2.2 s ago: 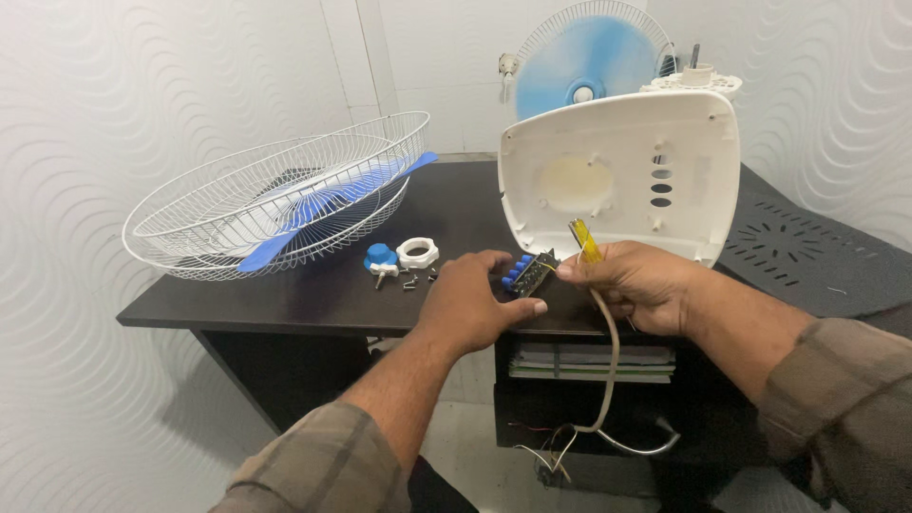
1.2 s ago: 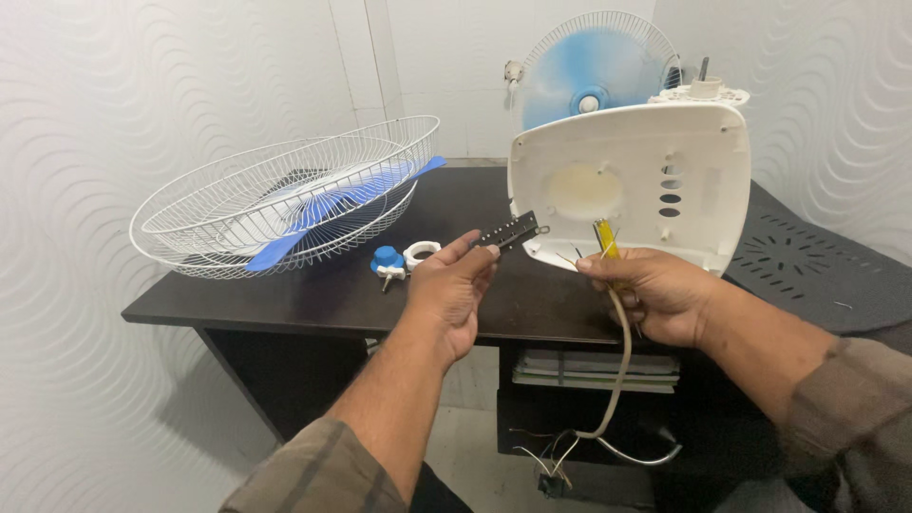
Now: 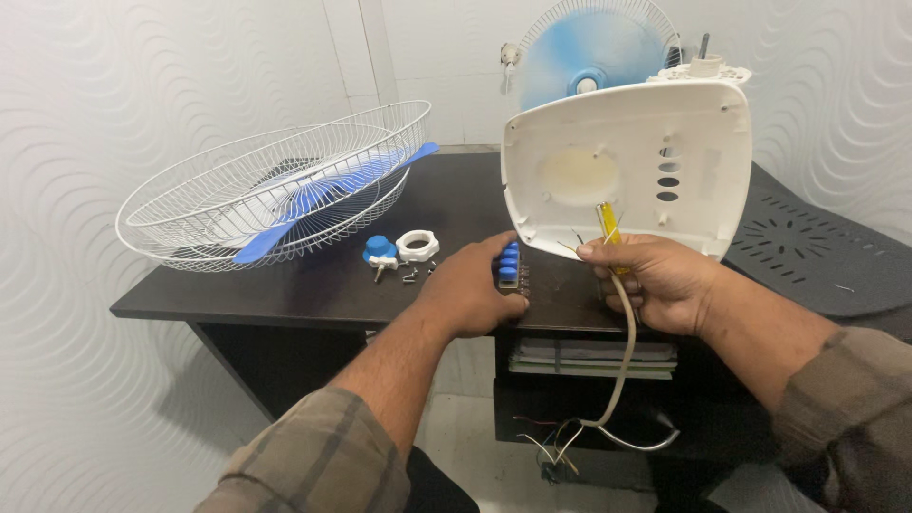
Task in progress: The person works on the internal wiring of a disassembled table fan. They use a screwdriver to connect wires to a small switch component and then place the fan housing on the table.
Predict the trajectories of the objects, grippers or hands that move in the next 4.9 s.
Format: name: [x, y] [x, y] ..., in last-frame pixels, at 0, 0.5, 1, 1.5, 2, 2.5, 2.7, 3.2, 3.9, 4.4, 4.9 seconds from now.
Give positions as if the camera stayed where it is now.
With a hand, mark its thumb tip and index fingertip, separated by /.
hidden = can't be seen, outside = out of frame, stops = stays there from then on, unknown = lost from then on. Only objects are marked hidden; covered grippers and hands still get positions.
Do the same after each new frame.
push-button switch with blue buttons: [512, 266] [515, 235] [513, 246] [517, 255] [517, 257] [517, 257] [517, 257] [520, 253] [508, 257] [520, 271] [520, 271]
yellow-handled screwdriver: [611, 231] [609, 231] [605, 225] [568, 234] [565, 234] [565, 234] [565, 235] [568, 233] [576, 228] [585, 225] [616, 225]
white cable harness with colored wires and capacitor: [628, 349] [627, 347] [615, 346] [586, 348] [587, 350] [587, 350] [587, 350] [589, 349] [587, 345] [570, 337] [556, 316]
left hand: [522, 311]/[508, 234] [508, 242]/[497, 215] [488, 239]/[512, 245] [498, 235]/[515, 254] [502, 234]/[517, 257] [504, 235]/[519, 257] [504, 234]/[517, 256] [505, 229]/[517, 246] [513, 255]/[492, 209] [531, 236]/[528, 237] [539, 202]/[543, 203]
right hand: [584, 249]/[599, 255] [583, 247]/[598, 258] [573, 244]/[590, 259] [542, 250]/[555, 266] [544, 251]/[553, 269] [541, 250]/[548, 270] [541, 250]/[550, 268] [545, 250]/[558, 266] [553, 243]/[564, 261] [554, 232]/[546, 259] [578, 228]/[587, 241]

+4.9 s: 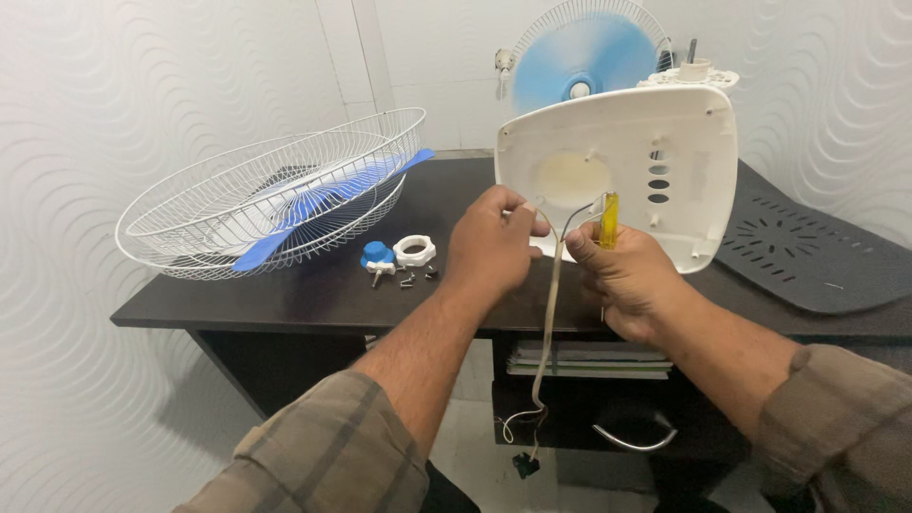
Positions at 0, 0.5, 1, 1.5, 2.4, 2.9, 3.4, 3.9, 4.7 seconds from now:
yellow-handled screwdriver: [608, 225] [619, 253] [597, 232] [650, 158] [599, 164] [611, 226] [629, 225] [632, 221] [676, 226]
white cable harness with colored wires and capacitor: [550, 316] [577, 287] [514, 220] [566, 157] [493, 161] [500, 116] [490, 145] [489, 157] [538, 171]
left hand: [531, 204]/[536, 205] [489, 184]/[505, 188] [340, 155]/[343, 141] [389, 183]/[387, 193] [527, 148]/[545, 169] [478, 107]/[504, 116] [484, 146]/[493, 152] [478, 168]/[485, 163] [516, 159]/[538, 160]
right hand: [571, 229]/[580, 242] [615, 190]/[603, 236] [569, 262]/[588, 267] [600, 185]/[650, 191] [561, 205]/[572, 199] [592, 268]/[580, 242] [608, 234]/[602, 237] [615, 224]/[617, 224] [614, 262]/[624, 225]

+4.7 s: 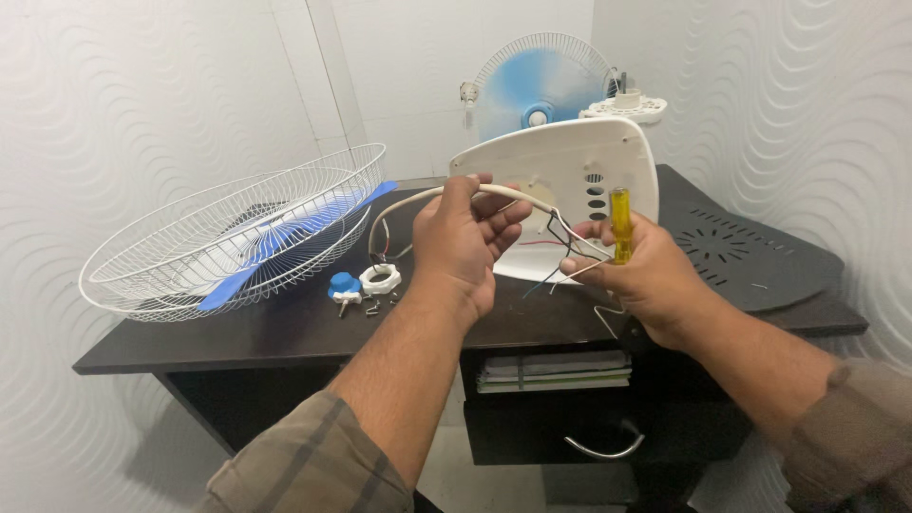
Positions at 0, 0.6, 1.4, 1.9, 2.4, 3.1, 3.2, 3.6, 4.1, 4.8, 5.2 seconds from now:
push-button switch with blue buttons: [461, 280] [461, 280] [461, 280] [461, 280] [461, 280] [461, 280] [461, 280] [477, 264] [453, 226] [453, 186] [433, 181]
yellow-handled screwdriver: [621, 231] [706, 193] [720, 210] [749, 169] [556, 284] [559, 303] [568, 304] [648, 250] [633, 220] [563, 243] [597, 275]
white cable harness with colored wires and capacitor: [492, 190] [548, 218] [601, 297] [605, 298] [655, 283] [657, 273] [664, 238] [729, 215] [668, 193] [640, 231] [678, 221]
white fan body with base and motor housing: [560, 192] [560, 192] [560, 192] [560, 192] [560, 192] [560, 192] [560, 192] [560, 192] [521, 198] [481, 166] [465, 162]
left hand: [469, 181]/[491, 180] [420, 190]/[449, 199] [487, 264]/[489, 266] [494, 270]/[512, 272] [524, 282]/[542, 283] [462, 254]/[448, 239] [469, 251]/[457, 230] [479, 285]/[469, 256] [460, 220]/[447, 221] [494, 213]/[449, 166] [455, 213]/[412, 159]
right hand: [568, 268]/[577, 234] [653, 239]/[697, 221] [707, 244]/[706, 241] [706, 149]/[739, 201] [527, 286]/[530, 270] [552, 299]/[551, 283] [553, 293]/[562, 280] [611, 234]/[652, 215] [585, 240]/[618, 235] [532, 268]/[539, 248] [580, 284]/[591, 270]

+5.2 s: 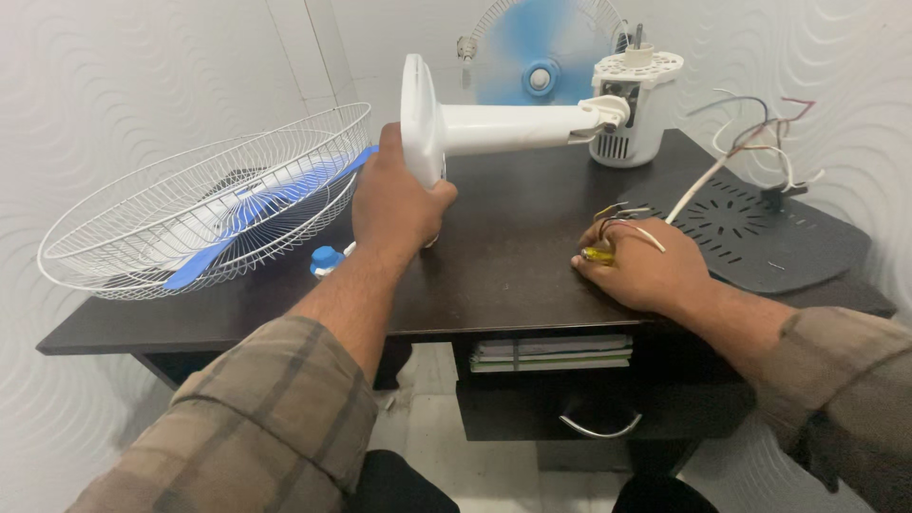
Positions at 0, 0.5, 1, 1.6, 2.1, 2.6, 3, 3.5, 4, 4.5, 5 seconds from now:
push-button switch with blue buttons: [414, 151] [391, 145] [378, 159] [519, 230] [523, 258] [516, 251] [511, 245] [518, 257] [517, 259] stops
yellow-handled screwdriver: [597, 256] [592, 260] [592, 261] [593, 259] [588, 259] [591, 254] [582, 254] [578, 246] [566, 258] [567, 265] [571, 267]
white cable harness with colored wires and capacitor: [687, 198] [693, 205] [693, 207] [696, 204] [699, 214] [699, 222] [687, 213] [684, 211] [673, 212] [646, 215] [662, 217]
left hand: [446, 188]/[399, 128] [446, 176]/[388, 125] [432, 166]/[360, 139] [530, 245]/[521, 195] [531, 278]/[514, 255] [510, 274]/[499, 236] [521, 251]/[496, 244] [525, 246]/[498, 256] [566, 274]/[531, 209] [534, 247]/[522, 242] [536, 253]/[527, 245]
right hand: [579, 265]/[591, 250] [578, 267]/[590, 248] [578, 267]/[591, 250] [576, 264]/[587, 249] [570, 266]/[584, 242] [593, 255]/[596, 239] [569, 264]/[582, 245] [573, 252]/[585, 233] [572, 267]/[574, 238] [572, 275]/[579, 259] [541, 269]/[552, 253]

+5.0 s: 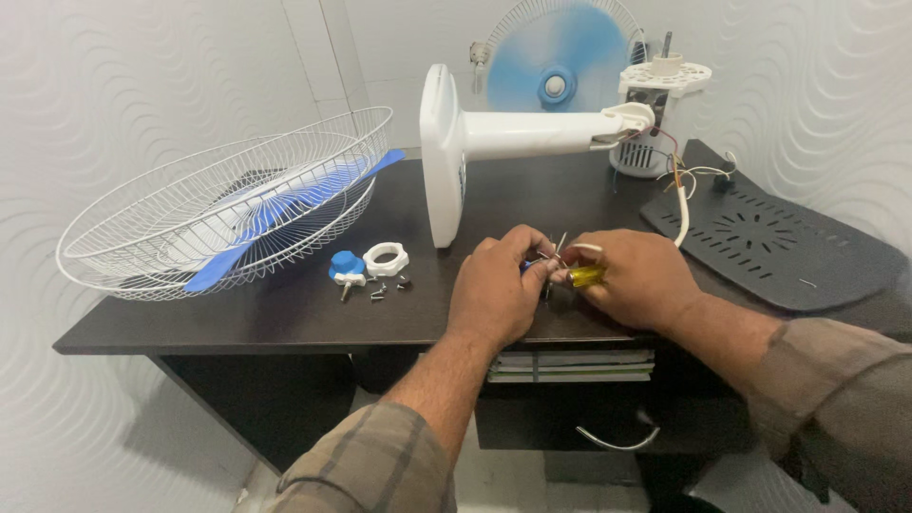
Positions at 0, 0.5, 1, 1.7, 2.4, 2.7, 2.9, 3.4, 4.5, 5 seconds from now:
push-button switch with blue buttons: [539, 272] [530, 260] [526, 260] [535, 249] stops
yellow-handled screwdriver: [586, 275] [592, 266] [599, 259] [600, 223] [594, 255] [592, 258] [593, 253] [601, 255] stops
white cable harness with colored wires and capacitor: [683, 228] [694, 231] [689, 228] [692, 214] [690, 226] [688, 223] [688, 216] [690, 243] [703, 241] [706, 247]
left hand: [552, 260]/[543, 252] [543, 271]/[537, 243] [558, 274]/[553, 236] [554, 270]/[551, 267] [550, 275]/[550, 269] [548, 272]/[547, 266] [548, 265]/[550, 257] [548, 265]/[543, 265] [553, 268]/[550, 269] [546, 269]/[552, 255]
right hand: [556, 277]/[567, 260] [565, 274]/[583, 261] [566, 281]/[583, 281] [613, 233]/[610, 216] [616, 244]/[593, 228] [612, 240]/[600, 232] [620, 231]/[612, 222] [554, 284]/[564, 273] [580, 257]/[595, 248] [556, 285]/[568, 265]

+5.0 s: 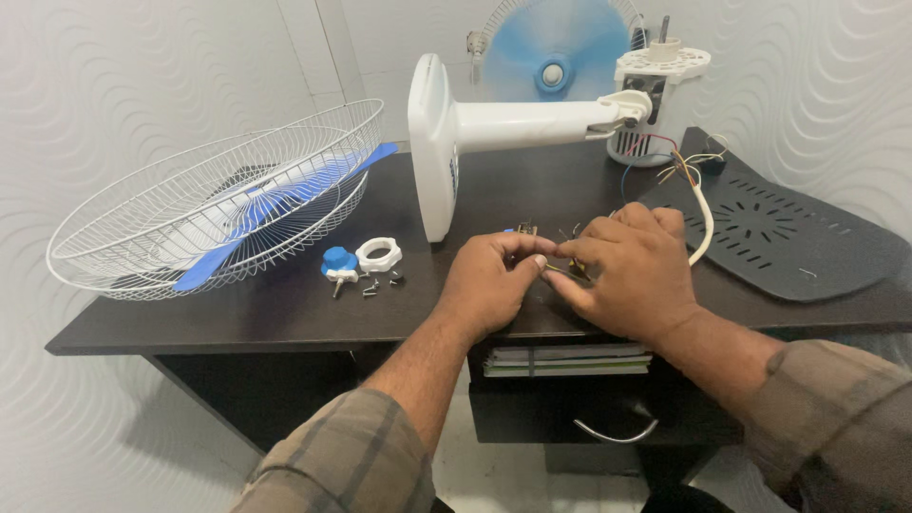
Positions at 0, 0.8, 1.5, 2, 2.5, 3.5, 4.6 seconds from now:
white cable harness with colored wires and capacitor: [707, 235] [705, 227] [710, 226] [705, 227] [700, 232] [718, 219] [708, 244]
left hand: [543, 262]/[549, 247] [536, 251]/[530, 248] [541, 255]/[535, 256] [540, 256]/[534, 258] [549, 260]/[539, 261] [553, 265]/[545, 264] [538, 248]/[530, 248]
right hand: [554, 278]/[565, 257] [582, 241]/[597, 215] [587, 233]/[621, 208] [569, 251]/[595, 225] [562, 264]/[591, 256] [615, 232]/[660, 216] [537, 281]/[554, 237]

